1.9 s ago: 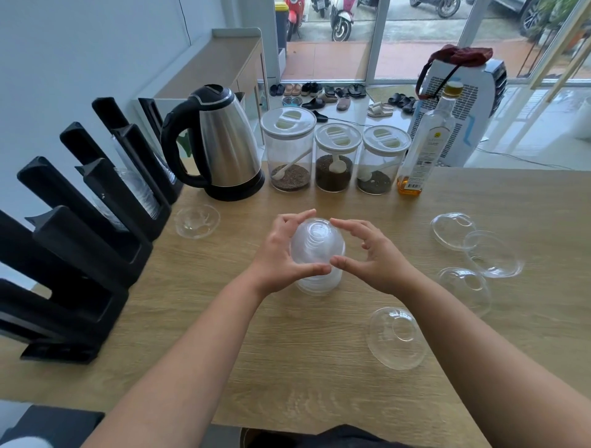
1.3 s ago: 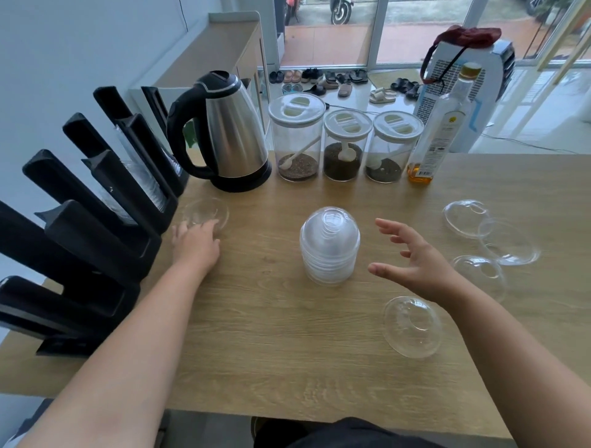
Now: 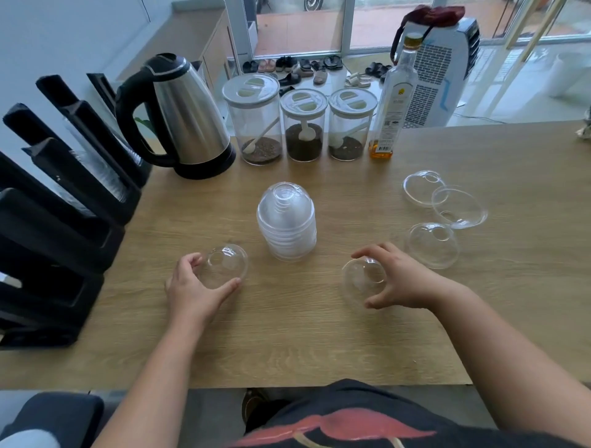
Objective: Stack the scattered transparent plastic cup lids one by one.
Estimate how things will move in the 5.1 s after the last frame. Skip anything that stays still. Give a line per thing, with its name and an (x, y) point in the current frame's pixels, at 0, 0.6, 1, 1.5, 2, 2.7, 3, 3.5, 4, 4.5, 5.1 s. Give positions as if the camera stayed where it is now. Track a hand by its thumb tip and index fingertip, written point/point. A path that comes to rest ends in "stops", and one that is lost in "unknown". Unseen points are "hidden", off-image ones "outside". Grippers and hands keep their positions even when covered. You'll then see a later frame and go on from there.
clear plastic dome lid: (224, 265) (275, 193) (288, 202) hidden hidden hidden hidden hidden hidden hidden hidden
clear plastic dome lid: (365, 280) (363, 210) (342, 184) (280, 193) (282, 201) hidden hidden hidden hidden hidden hidden
clear plastic dome lid: (432, 245) (432, 245) (432, 245) (432, 245) (432, 245) (432, 245) (432, 245) (411, 235) (383, 233) (383, 221) (280, 180)
clear plastic dome lid: (459, 208) (459, 208) (459, 208) (459, 208) (459, 208) (459, 208) (459, 208) (454, 204) (449, 191) (438, 226) (361, 155)
left hand: (239, 280)/(199, 255) (291, 210)/(250, 167) (303, 220)/(270, 174) (304, 227)/(250, 178) (298, 230)/(258, 181) (389, 199)/(389, 164) (445, 264)/(443, 223) (422, 251)/(406, 210) (396, 249)/(376, 208) (396, 237)/(373, 194) (295, 203)/(272, 148)
right hand: (366, 306)/(350, 255) (359, 232)/(366, 175) (331, 207)/(356, 137) (273, 213)/(282, 163) (274, 221)/(279, 169) (438, 198)/(443, 173) (463, 219)/(457, 186) (433, 226)/(445, 180) (426, 210)/(448, 183) (421, 244)/(437, 202) (352, 181)/(369, 126)

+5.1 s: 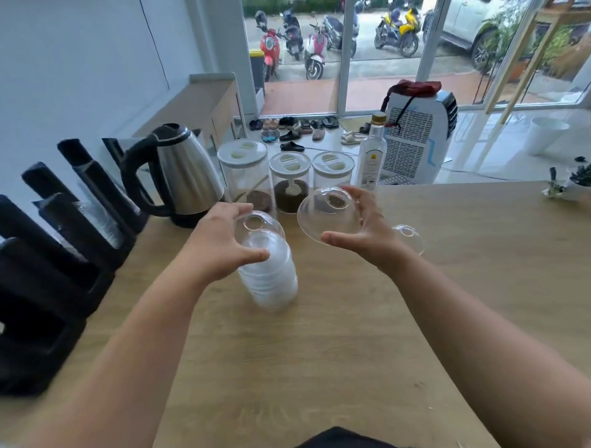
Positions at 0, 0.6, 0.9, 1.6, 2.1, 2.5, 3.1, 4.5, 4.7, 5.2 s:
clear plastic dome lid: (259, 234) (261, 247) (262, 247) hidden hidden hidden hidden hidden hidden hidden
clear plastic dome lid: (328, 215) (277, 226) (268, 230) (257, 247) hidden hidden hidden hidden hidden hidden
clear plastic dome lid: (406, 240) (406, 240) (406, 240) (406, 240) (402, 240) (398, 239) (270, 215) hidden hidden hidden
left hand: (270, 255)/(252, 205) (274, 266)/(258, 226) (276, 263)/(263, 223) (254, 259)/(235, 215) (273, 246)/(258, 212) (285, 246)/(267, 216) (288, 261)/(248, 209) (224, 250)/(244, 261) (228, 245)/(267, 256) (235, 242)/(277, 249)
right hand: (320, 238)/(338, 189) (274, 253)/(283, 197) (267, 253)/(274, 204) (255, 272)/(260, 221) (361, 221)/(376, 200) (388, 241)/(403, 224) (269, 234)/(272, 191) (297, 235)/(295, 250) (288, 233)/(280, 252) (287, 239)/(278, 257)

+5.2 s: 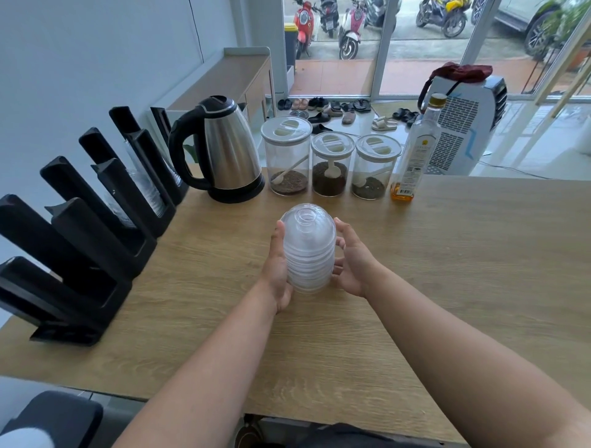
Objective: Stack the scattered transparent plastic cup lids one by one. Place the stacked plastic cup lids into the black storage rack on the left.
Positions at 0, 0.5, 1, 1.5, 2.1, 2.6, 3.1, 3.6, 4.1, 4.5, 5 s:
stack of clear dome lids: (308, 248) (306, 247) (297, 235) (183, 159) (27, 68) (50, 96) (51, 109) (72, 117) (82, 134) (95, 147) (81, 146)
left hand: (280, 220)/(319, 231) (278, 216)/(314, 227) (261, 208)/(303, 214) (125, 130)/(191, 137) outside/(54, 49) outside/(70, 89) outside/(80, 104) (27, 68)/(93, 136) (49, 103)/(106, 156) (58, 118)/(101, 162) (46, 112)/(77, 131)
right hand: (330, 221)/(318, 239) (324, 221)/(317, 238) (317, 209)/(312, 228) (206, 125)/(189, 155) (48, 24)/(36, 70) (57, 57)/(50, 95) (62, 75)/(53, 106) (97, 87)/(87, 120) (103, 111)/(117, 138) (115, 128)/(128, 141) (87, 119)/(118, 118)

